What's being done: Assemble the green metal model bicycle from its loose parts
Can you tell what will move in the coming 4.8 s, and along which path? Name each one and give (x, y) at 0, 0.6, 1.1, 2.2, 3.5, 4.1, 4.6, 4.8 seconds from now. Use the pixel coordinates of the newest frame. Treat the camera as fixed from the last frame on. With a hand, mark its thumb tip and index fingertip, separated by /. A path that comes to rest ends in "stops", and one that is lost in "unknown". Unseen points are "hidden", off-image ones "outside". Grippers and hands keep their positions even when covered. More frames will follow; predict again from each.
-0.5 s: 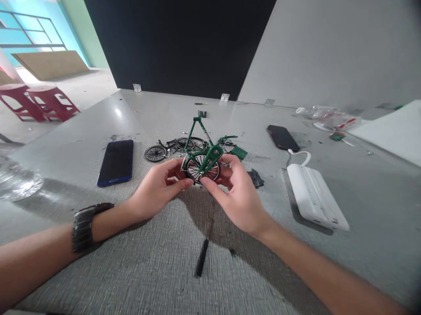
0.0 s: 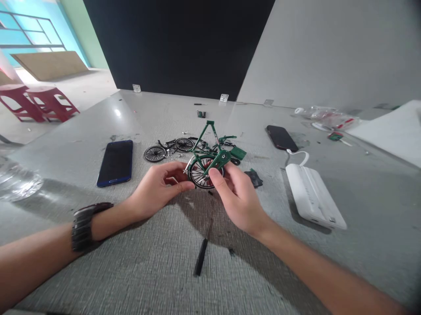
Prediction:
green model bicycle frame with rear wheel: (208, 159) (191, 167) (175, 155) (173, 155) (177, 157) stops
left hand: (196, 184)/(196, 175) (197, 185)/(198, 176) (186, 164)/(178, 163) (184, 161)/(178, 159) (188, 164)/(182, 162) (189, 164)/(182, 164) stops
right hand: (210, 170)/(208, 177) (198, 184)/(195, 164) (220, 162)/(227, 164) (206, 180)/(201, 176) (196, 182)/(194, 172) (200, 179)/(200, 180) stops

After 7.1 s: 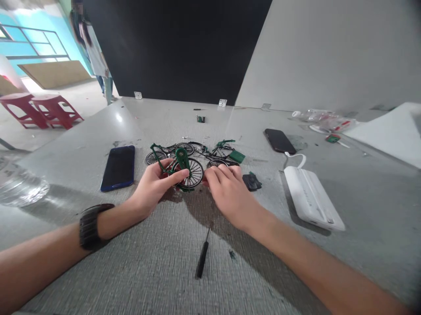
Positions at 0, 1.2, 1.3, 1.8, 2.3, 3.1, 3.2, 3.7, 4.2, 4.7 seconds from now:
green model bicycle frame with rear wheel: (180, 163) (179, 163) (180, 163) (154, 134) (153, 133) (145, 135) (143, 135) (141, 137) (150, 143) (159, 146)
left hand: (189, 171)/(184, 170) (188, 166)/(185, 166) (188, 168)/(185, 166) (162, 136)/(160, 139) (160, 135)/(157, 138) (151, 135)/(153, 139) (148, 135)/(151, 138) (146, 136)/(151, 139) (156, 146)/(158, 148) (164, 150)/(166, 152)
right hand: (213, 180)/(206, 184) (207, 178)/(200, 176) (207, 179)/(201, 176) (207, 178)/(201, 181) (207, 176)/(201, 179) (212, 174)/(209, 175) (219, 170)/(213, 170) (229, 165)/(221, 165) (247, 163)/(238, 156) (246, 162)/(242, 157)

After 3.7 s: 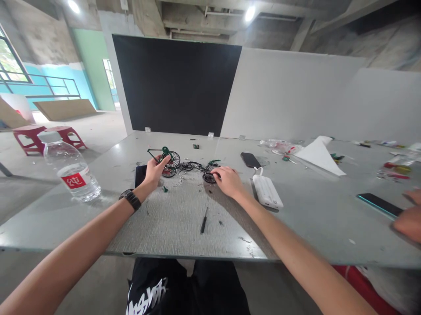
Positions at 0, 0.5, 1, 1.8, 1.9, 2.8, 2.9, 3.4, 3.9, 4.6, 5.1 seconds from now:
green model bicycle frame with rear wheel: (166, 157) (172, 160) (175, 162) (176, 163) (176, 163) (165, 154) (164, 154) (168, 157) (168, 157) (161, 153) (167, 157)
model bicycle front wheel with fork and handlebars: (210, 171) (210, 171) (210, 171) (210, 171) (210, 171) (210, 171) (207, 169) (197, 165) (201, 164) (201, 168) (210, 170)
left hand: (171, 156)/(170, 158) (176, 161)/(175, 163) (179, 164)/(178, 166) (180, 164)/(178, 168) (179, 165)/(178, 168) (170, 154)/(168, 158) (168, 154)/(168, 157) (171, 158)/(170, 161) (172, 159)/(171, 162) (165, 153)/(165, 156) (171, 158)/(169, 162)
right hand: (216, 173)/(211, 174) (227, 172)/(222, 169) (227, 173)/(225, 170) (225, 173)/(223, 171) (224, 173)/(222, 171) (202, 174)/(198, 163) (190, 173)/(187, 163) (195, 166)/(192, 164) (203, 163)/(201, 164) (192, 174)/(191, 173) (219, 170)/(221, 165)

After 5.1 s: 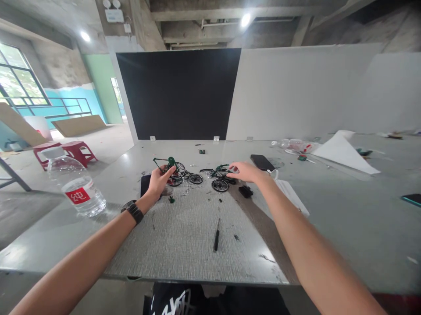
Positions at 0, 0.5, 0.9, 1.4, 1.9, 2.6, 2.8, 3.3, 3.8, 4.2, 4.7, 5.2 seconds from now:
green model bicycle frame with rear wheel: (172, 165) (172, 166) (173, 166) (172, 166) (172, 166) (172, 166) (173, 166) (179, 169) (183, 172) stops
small green rectangular bicycle part: (234, 171) (243, 168) (242, 173) stops
small black plastic bicycle part: (245, 191) (245, 191) (247, 192) (238, 189) (235, 188) stops
left hand: (176, 166)/(174, 170) (175, 167)/(174, 171) (176, 167)/(174, 172) (176, 168)/(174, 172) (176, 167)/(174, 172) (176, 168)/(175, 172) (176, 168)/(175, 172) (182, 169)/(181, 171) (185, 171)/(186, 175) stops
right hand: (228, 176)/(230, 170) (240, 171)/(240, 167) (240, 192)/(245, 186) (235, 187)/(233, 184) (248, 194)/(252, 189) (244, 191)/(246, 189) (241, 188)/(241, 187) (212, 170)/(208, 169) (202, 174)/(200, 174) (200, 177)/(196, 176) (200, 180)/(195, 179) (197, 181)/(196, 181)

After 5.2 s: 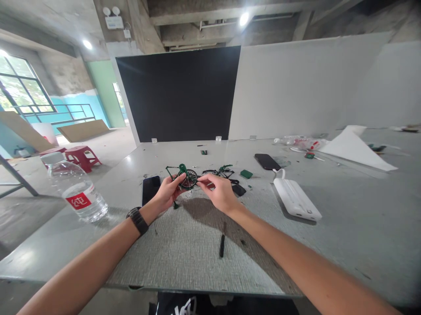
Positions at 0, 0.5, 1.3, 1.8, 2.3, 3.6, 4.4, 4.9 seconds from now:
left hand: (187, 174)/(187, 177) (190, 177)/(190, 179) (194, 179)/(193, 183) (193, 180)/(193, 184) (193, 179)/(192, 184) (192, 177)/(192, 180) stops

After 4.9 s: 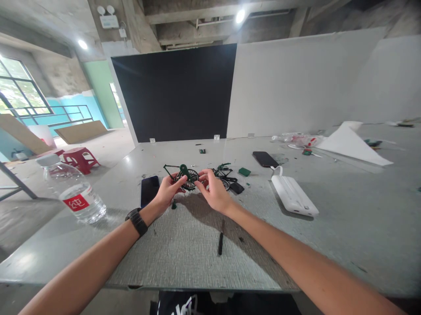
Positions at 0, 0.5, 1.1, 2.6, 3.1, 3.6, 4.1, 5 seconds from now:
small black screwdriver: (220, 242) (220, 242) (220, 242) (220, 242) (220, 242) (220, 242) (199, 212) hidden
left hand: (188, 176)/(189, 177) (189, 178)/(190, 176) (189, 179)/(189, 179) (188, 178)/(188, 179) (185, 175)/(183, 177) (183, 173)/(180, 174) stops
right hand: (196, 181)/(199, 177) (196, 181)/(197, 177) (195, 181)/(198, 188) (192, 182)/(198, 192) (193, 184)/(195, 178) (212, 205)/(208, 200) (205, 214)/(205, 213) (222, 171)/(214, 171)

